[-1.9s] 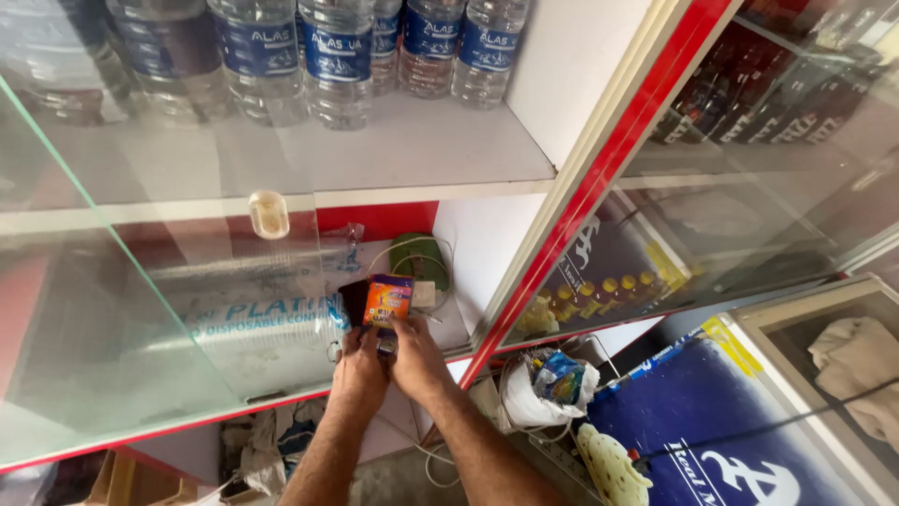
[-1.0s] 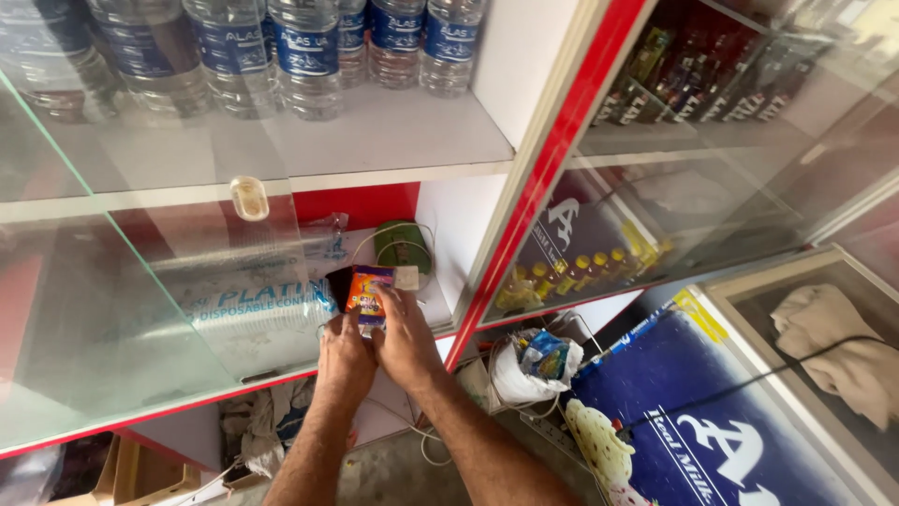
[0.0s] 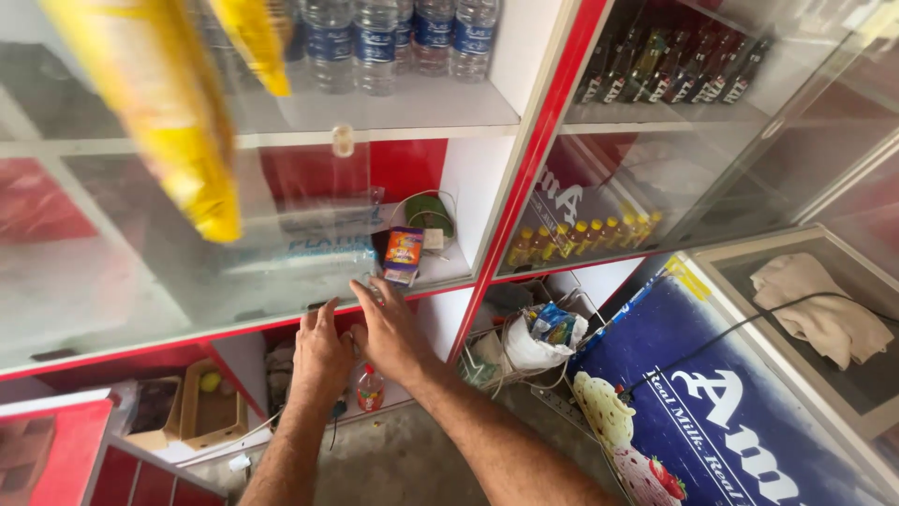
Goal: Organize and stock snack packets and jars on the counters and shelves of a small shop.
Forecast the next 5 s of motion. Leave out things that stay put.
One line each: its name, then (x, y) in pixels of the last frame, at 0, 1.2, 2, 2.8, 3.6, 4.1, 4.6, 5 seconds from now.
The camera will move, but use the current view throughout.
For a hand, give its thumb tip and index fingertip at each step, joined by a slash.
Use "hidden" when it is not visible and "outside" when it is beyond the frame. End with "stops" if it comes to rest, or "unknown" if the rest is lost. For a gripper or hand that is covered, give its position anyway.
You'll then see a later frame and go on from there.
orange and white sachet bundle: hidden outside outside outside outside outside outside (205, 503)
left hand: (346, 334)/(332, 298) outside outside outside outside outside outside outside/(185, 495)
right hand: (355, 330)/(356, 281) outside outside outside outside outside outside outside/(202, 487)

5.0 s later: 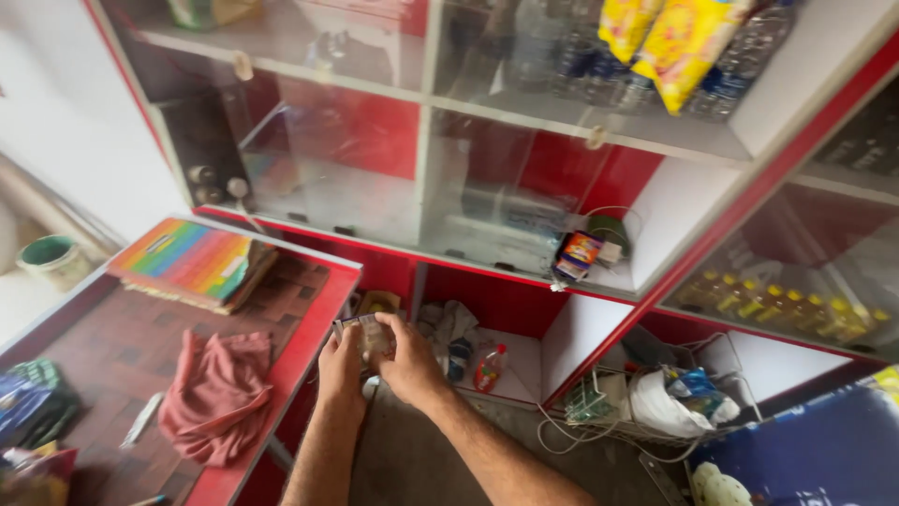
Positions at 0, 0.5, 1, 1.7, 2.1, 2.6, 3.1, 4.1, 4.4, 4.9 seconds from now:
orange and white sachet bundle: (368, 339) (437, 323) (444, 311) (533, 269) (579, 235) (573, 212) (579, 211) (584, 226) stops
left hand: (353, 325)/(363, 320) (433, 316)/(435, 313) (439, 308)/(441, 310) (526, 273)/(520, 261) (574, 240)/(562, 220) (574, 224)/(568, 208) (577, 222)/(568, 205) (446, 298)/(442, 290) (367, 353)/(355, 342) (274, 378)/(262, 368)
right hand: (369, 355)/(378, 317) (451, 338)/(463, 309) (458, 318)/(466, 324) (547, 271)/(558, 269) (591, 238)/(602, 238) (578, 220)/(585, 218) (580, 222)/(598, 208) (466, 289)/(465, 282) (381, 349)/(372, 335) (291, 372)/(274, 361)

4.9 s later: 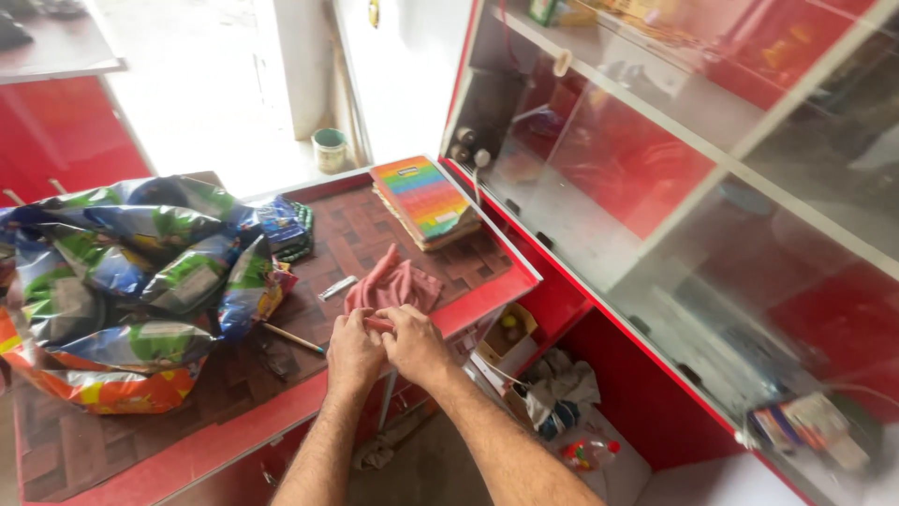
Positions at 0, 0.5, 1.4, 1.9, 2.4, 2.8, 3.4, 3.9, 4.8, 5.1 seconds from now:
green candy strip: (299, 232) (299, 232) (299, 232) (311, 219) (408, 209) (460, 215) (529, 310) (607, 364) (736, 353) (785, 356)
left hand: (372, 327)/(369, 311) (332, 288)/(324, 271) (316, 251)/(307, 236) (329, 255)/(314, 254) (406, 224)/(408, 224) (450, 225)/(445, 222) (520, 315)/(532, 298) (582, 364)/(583, 351) (727, 368)/(718, 332) (752, 370)/(777, 329)
right hand: (386, 333)/(380, 313) (342, 285)/(335, 276) (325, 250)/(316, 236) (339, 254)/(341, 244) (407, 217)/(402, 220) (461, 225)/(455, 231) (523, 302)/(533, 302) (597, 353)/(628, 355) (736, 394)/(710, 400) (778, 391)/(770, 402)

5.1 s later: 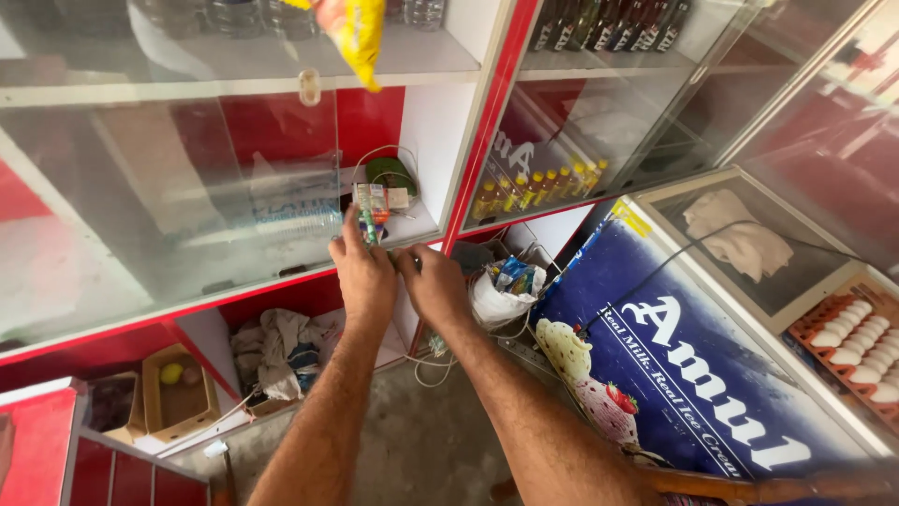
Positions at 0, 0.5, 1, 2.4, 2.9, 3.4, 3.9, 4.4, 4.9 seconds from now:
green candy strip: (371, 229) (398, 140) (387, 49) (368, 38) (375, 36) (373, 38) (373, 39) (373, 41) (372, 66)
left hand: (375, 250)/(353, 206) (387, 153)/(385, 139) (366, 82)/(364, 53) (363, 49)/(344, 51) (375, 47)/(355, 49) (363, 47)/(349, 45) (363, 48)/(349, 47) (365, 49)/(347, 46) (365, 43)/(348, 9)
right hand: (397, 251)/(404, 258) (400, 144)/(402, 136) (415, 64)/(394, 38) (371, 53)/(370, 26) (383, 49)/(382, 30) (378, 51)/(377, 25) (378, 54)/(379, 33) (376, 61)/(380, 36) (374, 66)/(386, 22)

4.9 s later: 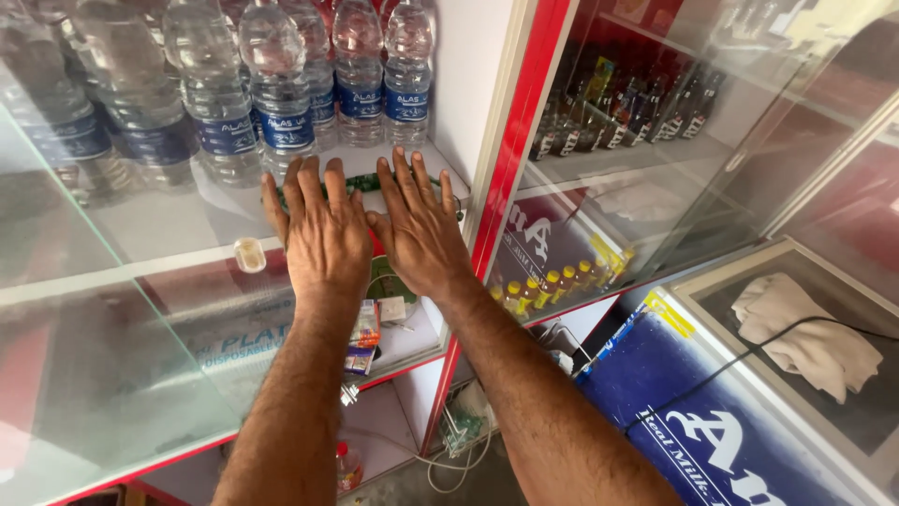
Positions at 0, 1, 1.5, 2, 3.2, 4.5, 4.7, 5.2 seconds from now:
left hand: (356, 194)/(334, 161) (235, 490)/(204, 446) outside outside outside unknown
right hand: (369, 214)/(384, 162) (253, 445)/(239, 402) outside outside outside unknown

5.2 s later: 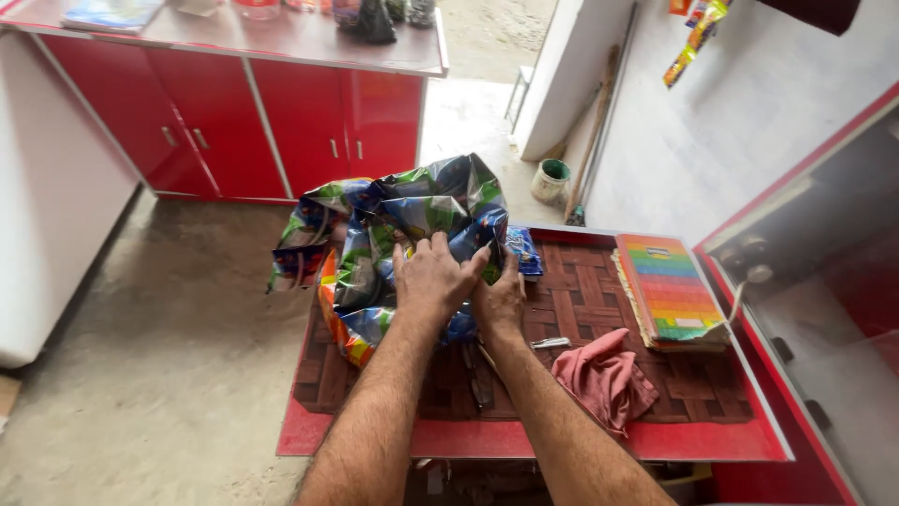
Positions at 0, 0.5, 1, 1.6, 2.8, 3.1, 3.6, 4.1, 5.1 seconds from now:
blue and green snack packet strip: (400, 246) (376, 243) (215, 218) outside outside outside outside outside outside
left hand: (486, 249)/(436, 233) (430, 227)/(373, 219) (219, 174)/(211, 151) outside outside outside outside outside outside
right hand: (466, 261)/(501, 245) (453, 246)/(438, 225) (278, 223)/(305, 192) outside/(57, 194) (62, 81)/(92, 47) (70, 39)/(93, 1) outside outside outside

